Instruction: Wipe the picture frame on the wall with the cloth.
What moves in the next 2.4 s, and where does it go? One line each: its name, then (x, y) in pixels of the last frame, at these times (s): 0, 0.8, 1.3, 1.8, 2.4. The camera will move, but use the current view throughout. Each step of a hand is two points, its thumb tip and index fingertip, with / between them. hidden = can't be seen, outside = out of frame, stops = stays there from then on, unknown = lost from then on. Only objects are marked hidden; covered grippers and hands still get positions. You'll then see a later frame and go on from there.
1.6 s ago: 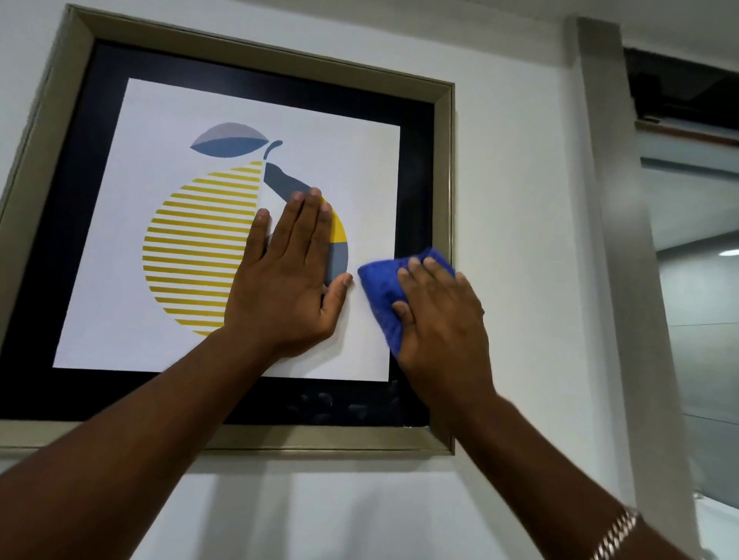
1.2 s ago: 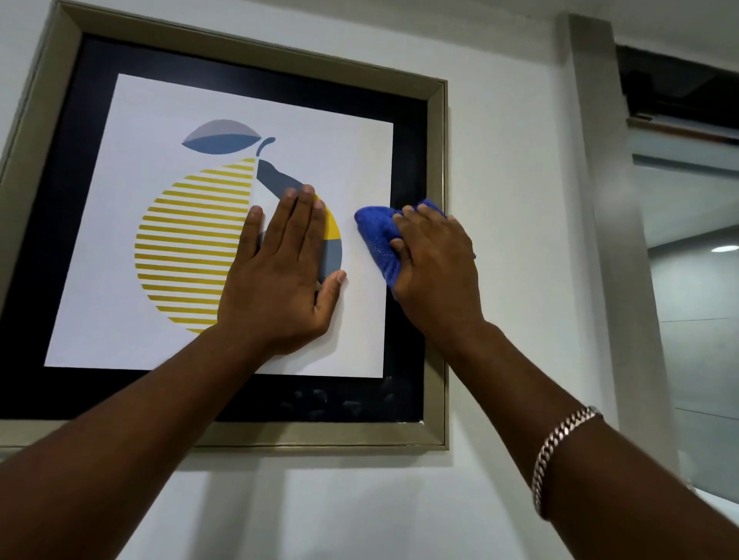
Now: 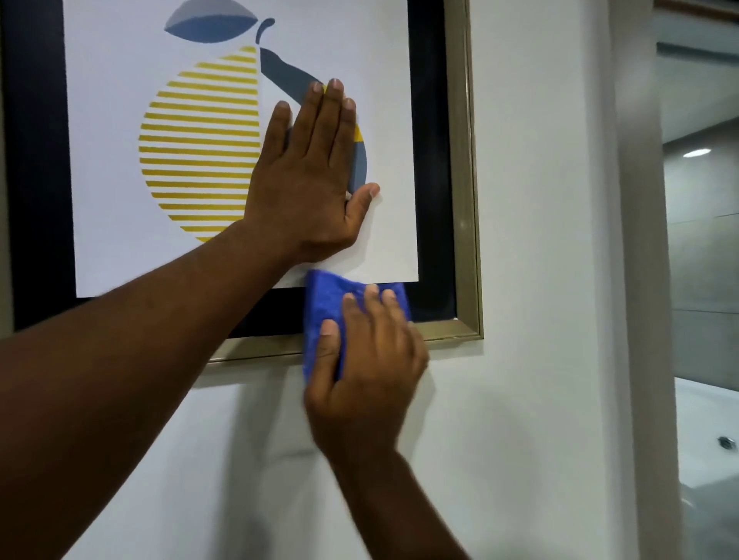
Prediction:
blue cloth: (346, 323) (319, 334) (422, 329) (343, 355) (393, 403)
left hand: (375, 182)/(345, 92) (370, 186)/(343, 98) (373, 185)/(346, 97) (374, 216)/(341, 146) (381, 405)/(328, 344)
right hand: (335, 327)/(351, 302) (295, 336)/(303, 325) (424, 325)/(424, 325) (354, 362)/(347, 320) (420, 393)/(439, 344)

